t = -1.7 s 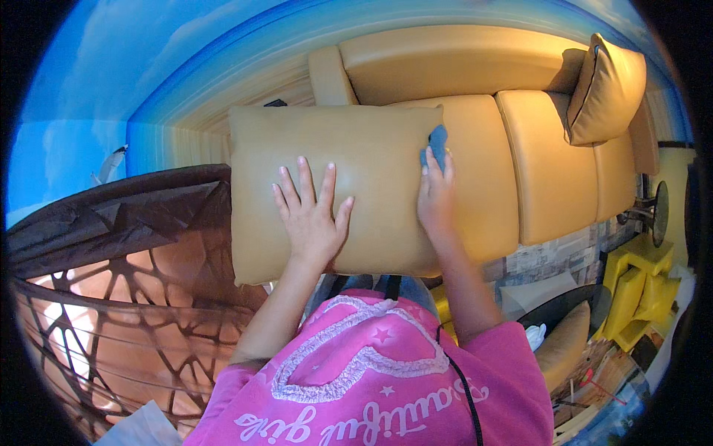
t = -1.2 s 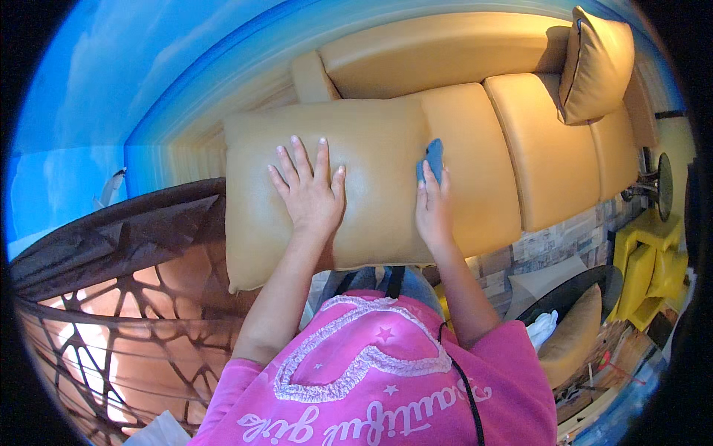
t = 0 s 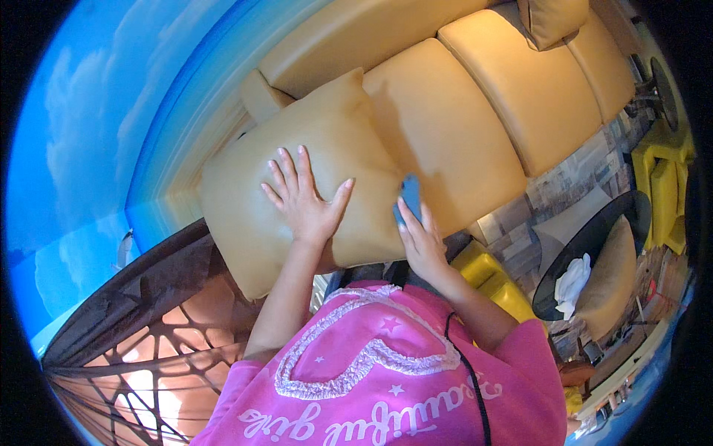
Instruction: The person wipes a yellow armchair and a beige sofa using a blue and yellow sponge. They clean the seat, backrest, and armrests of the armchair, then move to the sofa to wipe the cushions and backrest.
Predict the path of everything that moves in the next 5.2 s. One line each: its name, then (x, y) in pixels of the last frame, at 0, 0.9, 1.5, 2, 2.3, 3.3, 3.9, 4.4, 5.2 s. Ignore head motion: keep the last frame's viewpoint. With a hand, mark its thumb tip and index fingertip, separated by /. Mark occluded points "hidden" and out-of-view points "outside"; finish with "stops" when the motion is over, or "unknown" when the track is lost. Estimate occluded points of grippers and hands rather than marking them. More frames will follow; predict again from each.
tan leather cushion: (306, 187) (302, 195) (295, 192) (312, 188) (378, 233) (483, 369) (471, 338) stops
blue-grey and yellow cleaning cloth: (409, 201) (342, 120) (382, 193) (405, 216) (462, 296) (468, 421) (496, 369) (445, 293) (359, 246)
left hand: (345, 184)/(299, 148) (317, 215)/(269, 189) (282, 218)/(252, 197) (226, 219)/(237, 213) (265, 208)/(271, 203) (472, 371)/(486, 352) (446, 301)/(446, 282) (389, 241)/(388, 233) (332, 237)/(335, 236)
right hand: (400, 227)/(399, 199) (317, 171)/(340, 118) (345, 238)/(382, 190) (371, 243)/(404, 211) (430, 299)/(456, 283) (468, 409)/(468, 414) (482, 371)/(497, 364) (430, 310)/(439, 293) (378, 243)/(381, 233)

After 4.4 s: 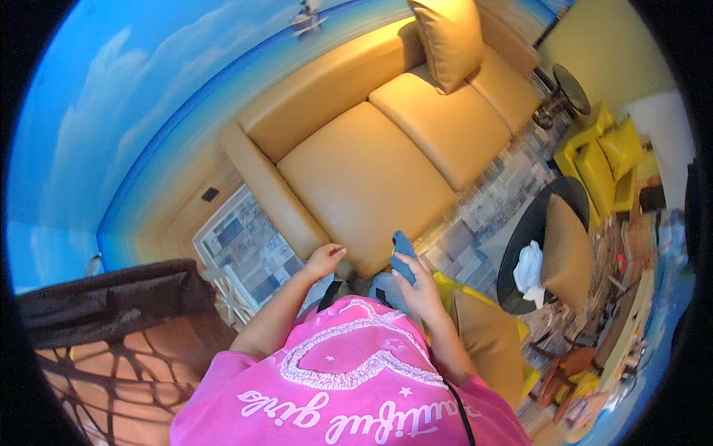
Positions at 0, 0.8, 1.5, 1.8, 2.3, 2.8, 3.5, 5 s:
blue-grey and yellow cleaning cloth: (403, 254) (322, 245) (286, 218) (285, 216) (280, 216) (280, 214) (314, 218) hidden
left hand: (346, 251)/(344, 249) (299, 238)/(301, 241) (307, 224)/(293, 209) (308, 222)/(287, 206) (292, 216)/(274, 204) (301, 240)/(280, 217) (326, 253)/(312, 242) unknown
right hand: (395, 275)/(398, 256) (338, 240)/(340, 232) (305, 227)/(308, 215) (310, 229)/(314, 216) (300, 238)/(301, 221) (286, 264)/(281, 251) (292, 259)/(295, 246) (301, 253)/(302, 237)

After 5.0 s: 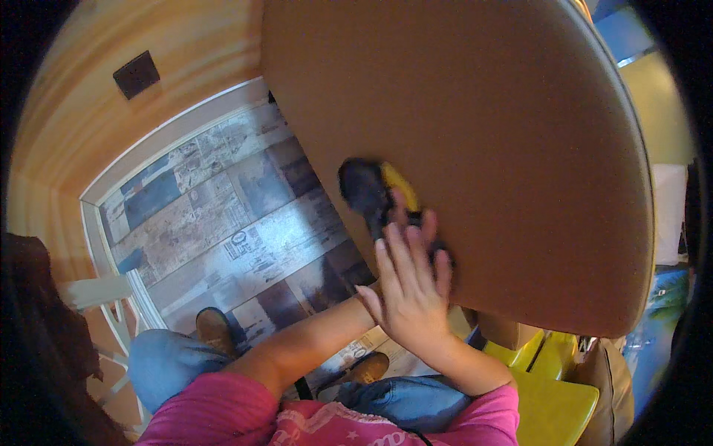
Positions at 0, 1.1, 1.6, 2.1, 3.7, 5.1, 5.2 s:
blue-grey and yellow cleaning cloth: hidden hidden hidden (388, 12) (315, 38) outside outside
right hand: (363, 290)/(383, 247) (342, 263)/(378, 193) (331, 168)/(373, 101) (322, 180)/(374, 108) (321, 151)/(330, 129) (353, 76)/(350, 41) (348, 78)/(339, 44)

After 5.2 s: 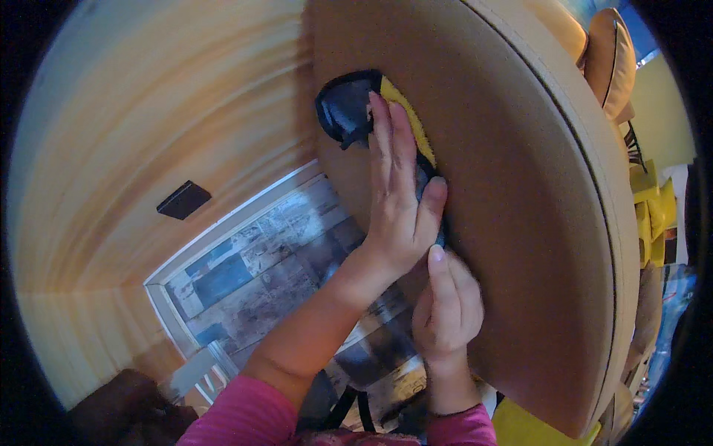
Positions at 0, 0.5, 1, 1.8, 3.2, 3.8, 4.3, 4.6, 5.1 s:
blue-grey and yellow cleaning cloth: (377, 128) (377, 126) (389, 97) (334, 101) (333, 169) (331, 148) (329, 196) (285, 171) (248, 50)
left hand: (451, 178)/(394, 98) (446, 179)/(400, 103) (476, 161)/(408, 52) (384, 133)/(342, 82) (357, 178)/(333, 150) (364, 165)/(325, 132) (340, 195)/(325, 172) (263, 192)/(249, 163) (240, 115)/(227, 84)
right hand: (441, 275)/(436, 250) (436, 269)/(432, 243) (451, 299)/(448, 258) (381, 231)/(387, 194) (360, 252)/(365, 224) (368, 252)/(371, 221) (359, 240)/(363, 223) (302, 178)/(336, 132) (206, 77)/(258, 7)

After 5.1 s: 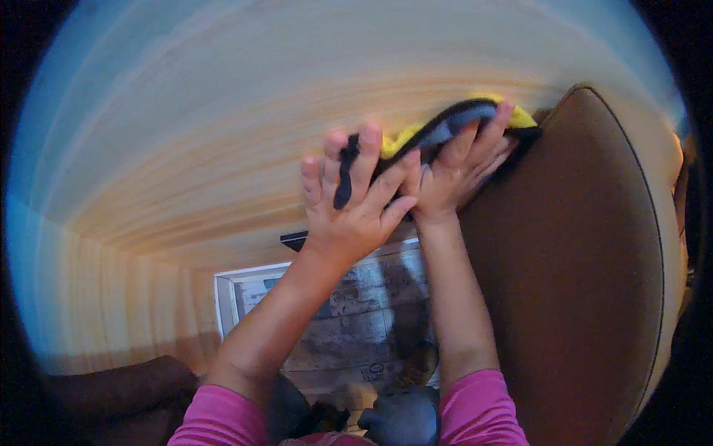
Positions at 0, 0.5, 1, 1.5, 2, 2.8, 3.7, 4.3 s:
blue-grey and yellow cleaning cloth: (446, 139) (406, 190) (331, 185) (323, 240) (331, 240) (321, 237) (157, 173) (131, 200)
left hand: (409, 194)/(407, 158) (376, 233)/(360, 197) (309, 229)/(281, 199) (320, 271)/(291, 239) (318, 282)/(292, 247) (313, 289)/(282, 254) (165, 212)/(128, 196) (153, 233)/(123, 229)
right hand: (398, 148)/(477, 106) (365, 197)/(419, 168) (296, 196)/(302, 164) (337, 245)/(329, 231) (336, 246)/(338, 236) (314, 254)/(313, 231) (157, 199)/(138, 177) (127, 238)/(118, 228)

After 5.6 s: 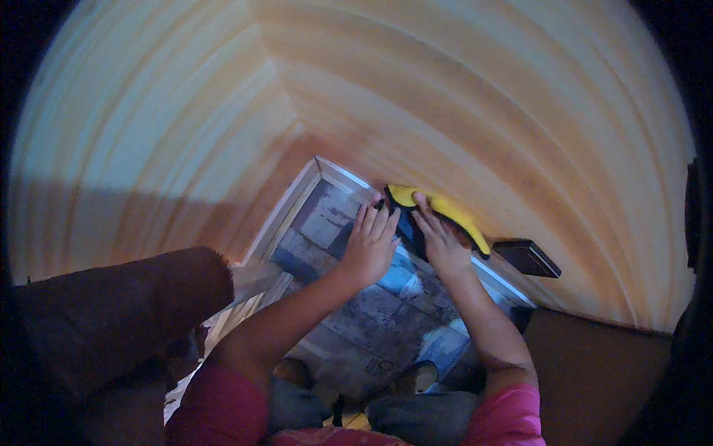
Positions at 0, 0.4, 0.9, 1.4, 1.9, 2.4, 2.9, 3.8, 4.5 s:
blue-grey and yellow cleaning cloth: (429, 220) (412, 217) (334, 178) (432, 238) (466, 279) (473, 284) (473, 285) hidden (651, 368)
left hand: (395, 241)/(395, 209) (382, 230)/(382, 202) (336, 225)/(325, 193) (400, 262)/(405, 234) (423, 305)/(436, 284) (439, 305)/(446, 283) (473, 313)/(470, 298) unknown
right hand: (427, 229)/(413, 209) (416, 235)/(404, 212) (341, 198)/(330, 176) (427, 257)/(415, 236) (466, 291)/(466, 274) (478, 292)/(489, 278) (475, 278)/(481, 275) (621, 416)/(626, 405) (648, 374)/(644, 371)

